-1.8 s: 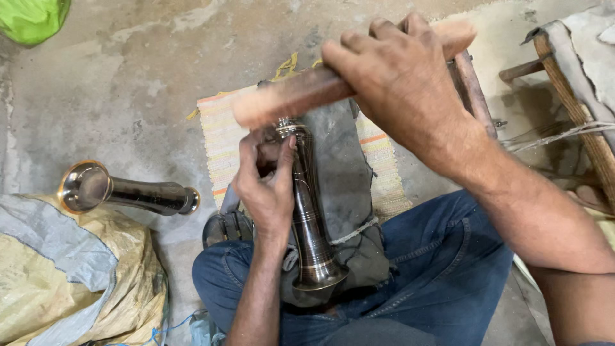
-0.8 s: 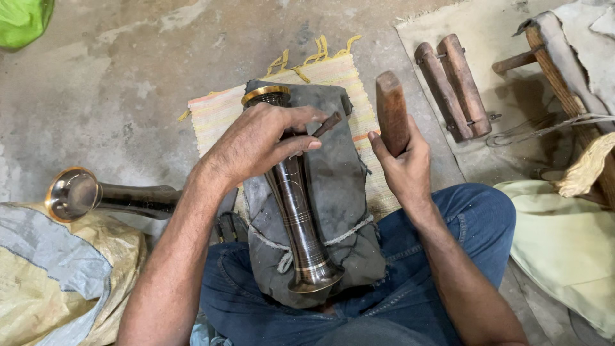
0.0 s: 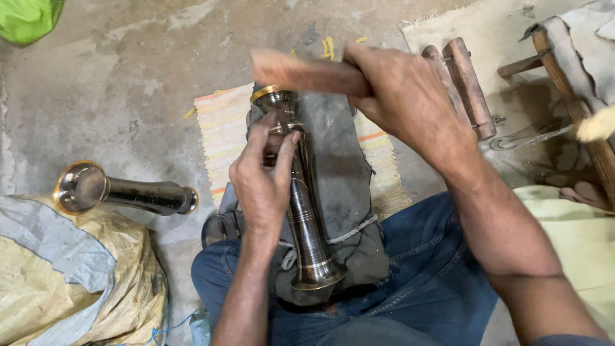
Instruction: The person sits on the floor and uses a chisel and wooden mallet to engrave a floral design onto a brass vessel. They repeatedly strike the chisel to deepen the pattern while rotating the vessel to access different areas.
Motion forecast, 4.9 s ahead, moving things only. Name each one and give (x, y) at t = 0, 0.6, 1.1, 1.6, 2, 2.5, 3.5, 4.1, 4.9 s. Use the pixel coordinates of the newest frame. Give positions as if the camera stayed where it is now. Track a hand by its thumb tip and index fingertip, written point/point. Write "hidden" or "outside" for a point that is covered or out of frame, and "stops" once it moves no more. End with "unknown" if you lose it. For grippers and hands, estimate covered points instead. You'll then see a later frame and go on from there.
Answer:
wooden mallet stick: (341, 79) (313, 130) (305, 85) (292, 58) (315, 52) (349, 66) (402, 127) (397, 122) (384, 125)
small metal chisel: (278, 132) (255, 157) (257, 141) (253, 142) (260, 133) (293, 115) (326, 129) (306, 115) (316, 129)
left hand: (294, 137)/(274, 114) (261, 154)/(249, 148) (270, 142)/(253, 136) (267, 140)/(245, 140) (274, 135)/(250, 120) (300, 129)/(286, 99) (323, 145)/(334, 116) (305, 136)/(305, 101) (314, 144)/(322, 117)
right hand: (355, 97)/(354, 72) (286, 153)/(308, 104) (308, 99)/(305, 71) (279, 42)/(280, 41) (305, 46)/(302, 38) (350, 82)/(354, 57) (383, 131)/(399, 123) (377, 126)/(394, 119) (386, 125)/(396, 115)

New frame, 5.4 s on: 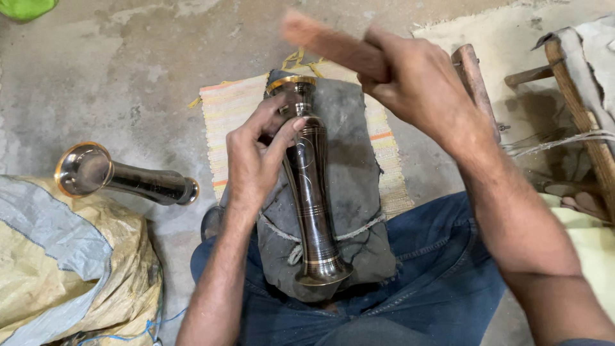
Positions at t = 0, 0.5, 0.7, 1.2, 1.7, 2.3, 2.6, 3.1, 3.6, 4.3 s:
wooden mallet stick: (363, 59) (355, 51) (351, 55) (338, 53) (354, 63) (378, 86) (419, 123) (411, 148) (402, 129) (430, 129)
small metal chisel: (290, 114) (282, 120) (283, 121) (282, 125) (285, 129) (314, 125) (333, 132) (336, 151) (304, 117) (330, 145)
left hand: (299, 125)/(283, 96) (292, 125)/(278, 106) (292, 126)/(276, 105) (292, 133)/(273, 110) (295, 133)/(279, 114) (316, 142)/(311, 113) (331, 150)/(336, 121) (329, 164)/(344, 141) (305, 134)/(304, 105) (324, 159)/(336, 133)
right hand: (368, 78)/(377, 59) (345, 53)/(346, 43) (352, 60)/(351, 48) (333, 61)/(339, 43) (348, 61)/(347, 52) (376, 90)/(387, 81) (396, 125)/(413, 121) (401, 148)/(410, 139) (387, 136)/(402, 119) (404, 120)/(422, 116)

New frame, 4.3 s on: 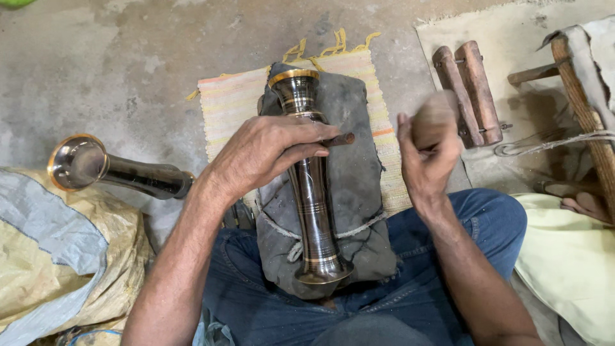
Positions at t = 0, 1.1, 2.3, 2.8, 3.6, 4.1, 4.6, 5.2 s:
wooden mallet stick: (430, 127) (328, 49) (296, 55) (322, 57) (375, 77) (409, 127) (418, 152) (424, 158)
small metal chisel: (330, 142) (268, 131) (266, 135) (272, 134) (318, 110) (339, 123) (348, 142) (347, 152)
left hand: (323, 156)/(335, 130) (276, 133)/(264, 117) (281, 138)/(259, 133) (285, 138)/(263, 129) (321, 128)/(311, 102) (336, 139)/(341, 109) (340, 156)/(351, 134) (333, 162)/(348, 145)
right hand: (404, 117)/(422, 113) (332, 56)/(315, 44) (300, 48)/(288, 36) (321, 58)/(314, 45) (385, 87)/(390, 79) (392, 126)/(407, 118) (395, 146)/(408, 150) (403, 146)/(415, 149)

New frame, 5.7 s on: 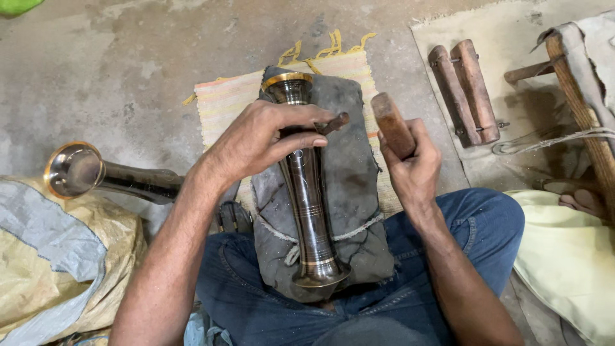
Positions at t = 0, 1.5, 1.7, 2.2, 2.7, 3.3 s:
wooden mallet stick: (397, 133) (355, 106) (346, 92) (337, 70) (369, 58) (383, 72)
small metal chisel: (327, 128) (267, 125) (266, 129) (264, 139) (271, 131) (292, 117)
left hand: (322, 145)/(329, 116) (283, 130)/(260, 122) (284, 133)/(260, 127) (283, 136)/(263, 133) (286, 133)/(269, 136) (302, 122)/(283, 109)
right hand: (381, 137)/(396, 134) (350, 134)/(360, 107) (355, 111)/(343, 69) (347, 77)/(337, 50) (356, 59)/(352, 36) (376, 82)/(379, 56)

